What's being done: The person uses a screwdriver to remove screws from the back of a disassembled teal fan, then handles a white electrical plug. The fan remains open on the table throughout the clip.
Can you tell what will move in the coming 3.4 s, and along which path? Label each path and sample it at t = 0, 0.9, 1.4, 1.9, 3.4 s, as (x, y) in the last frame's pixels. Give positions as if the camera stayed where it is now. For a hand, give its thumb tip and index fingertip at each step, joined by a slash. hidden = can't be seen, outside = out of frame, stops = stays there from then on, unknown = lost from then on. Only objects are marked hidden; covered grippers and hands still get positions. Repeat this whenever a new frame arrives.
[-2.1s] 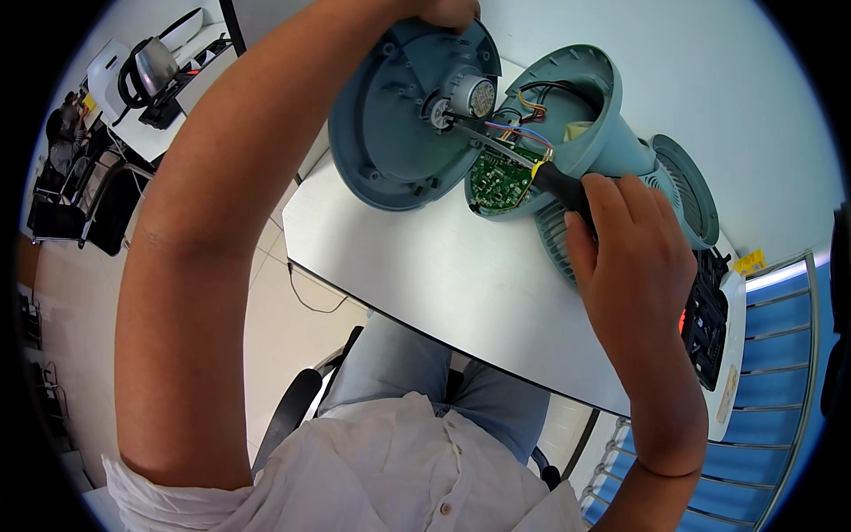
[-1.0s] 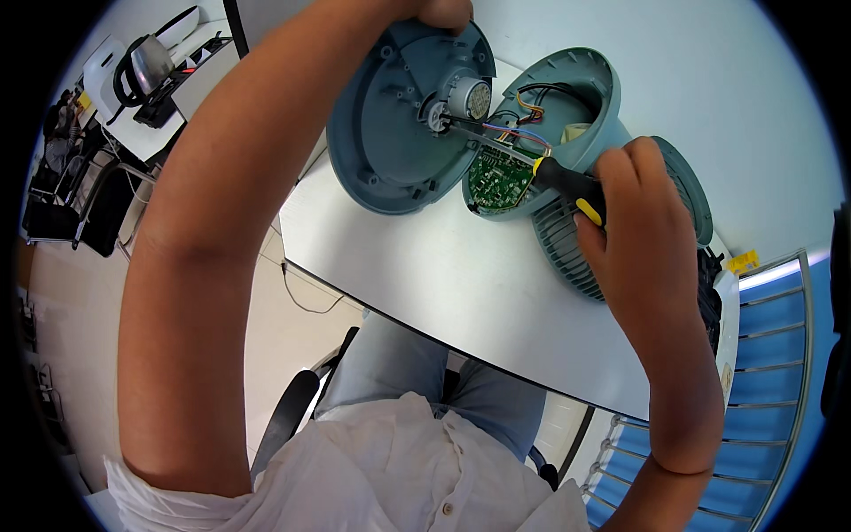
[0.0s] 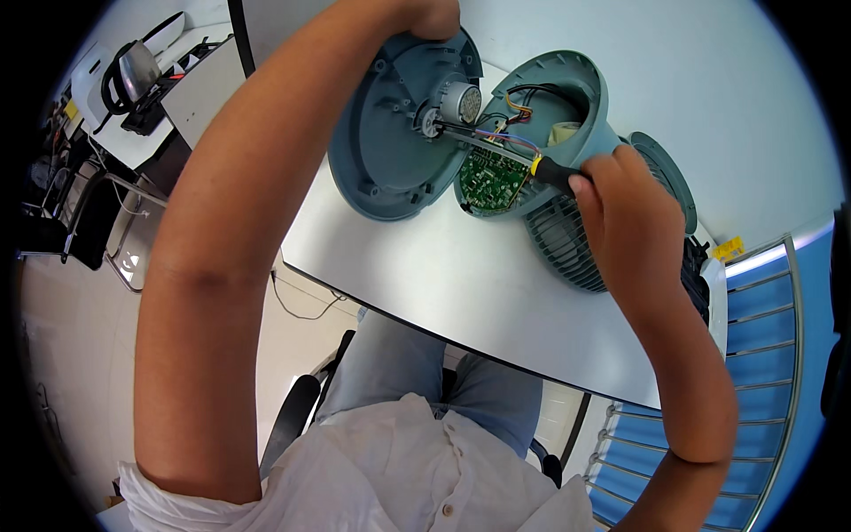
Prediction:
black and yellow screwdriver: (555, 173) (554, 168) (554, 176) (549, 184) (593, 236)
right hand: (576, 198)/(594, 189) (594, 198)/(601, 159) (581, 194)/(602, 185) (585, 221)/(594, 208) (633, 276)/(644, 259)

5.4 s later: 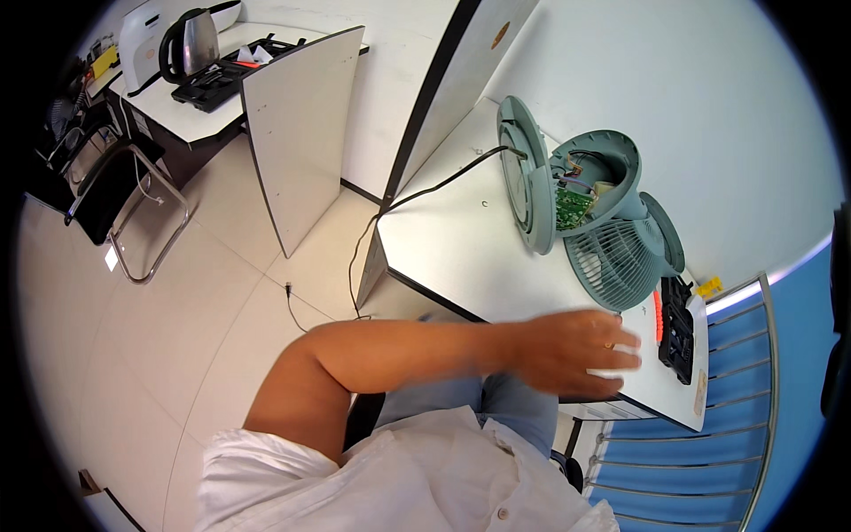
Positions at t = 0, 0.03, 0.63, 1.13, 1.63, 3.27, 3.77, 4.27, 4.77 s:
white earbud charging case: hidden hidden hidden hidden hidden (567, 444) (566, 439) (478, 400) (486, 410)
left hand: (600, 381)/(614, 386) (601, 389)/(613, 391) (592, 409)/(610, 411) (574, 403)/(593, 401) (560, 420)/(576, 418) (552, 453)/(562, 437) (551, 452)/(559, 433) (474, 423)/(472, 397) (475, 432)/(477, 406)
right hand: (542, 465)/(544, 457) (542, 464)/(544, 456) (540, 460)/(539, 447) (542, 449)/(547, 431) (531, 486)/(533, 466) (607, 460)/(616, 450) unknown

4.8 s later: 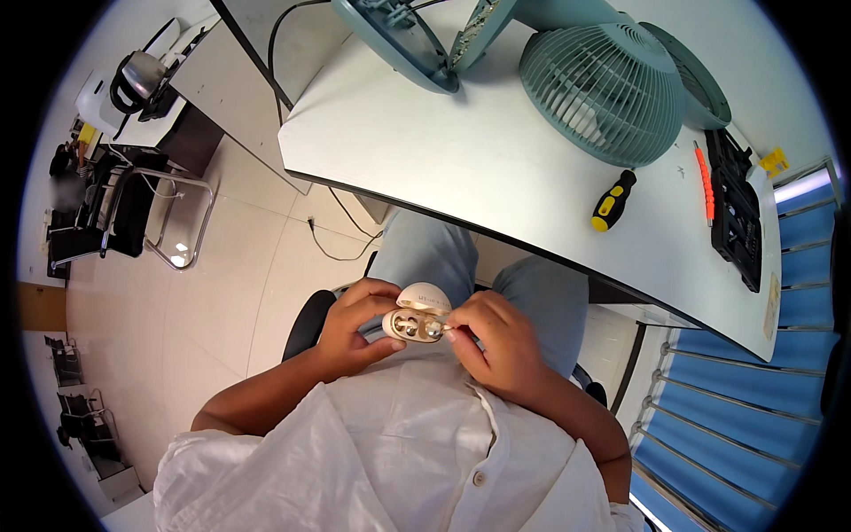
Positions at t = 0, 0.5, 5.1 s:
white earbud charging case: (418, 317) (426, 317) (438, 313)
left hand: (404, 345)/(403, 311) (415, 344)/(417, 314) (425, 339)/(424, 308)

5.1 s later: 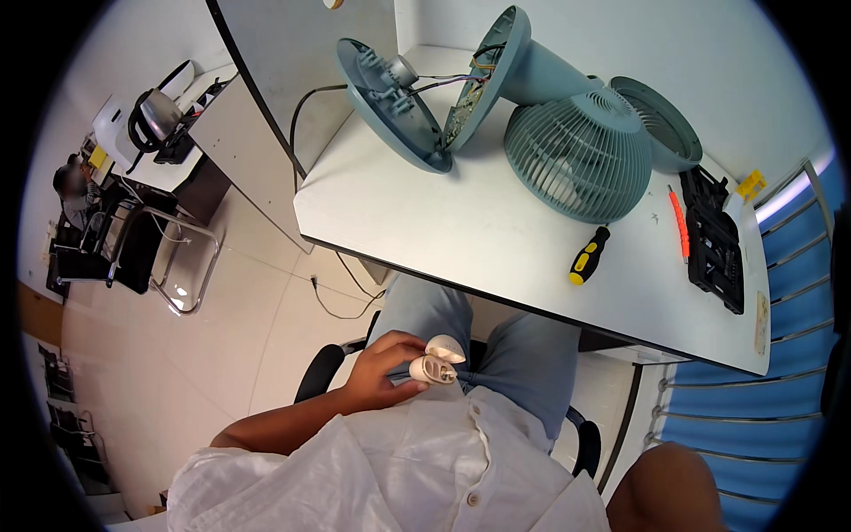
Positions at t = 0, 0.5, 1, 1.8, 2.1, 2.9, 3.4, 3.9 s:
white earbud charging case: (436, 363) (436, 364) (457, 357) (543, 403) hidden hidden hidden hidden
left hand: (425, 387)/(423, 360) (426, 388)/(426, 360) (442, 382)/(445, 353) (496, 401)/(504, 371) (482, 384)/(488, 362) (481, 364)/(486, 338) (482, 363)/(488, 338) (477, 358)/(482, 335)

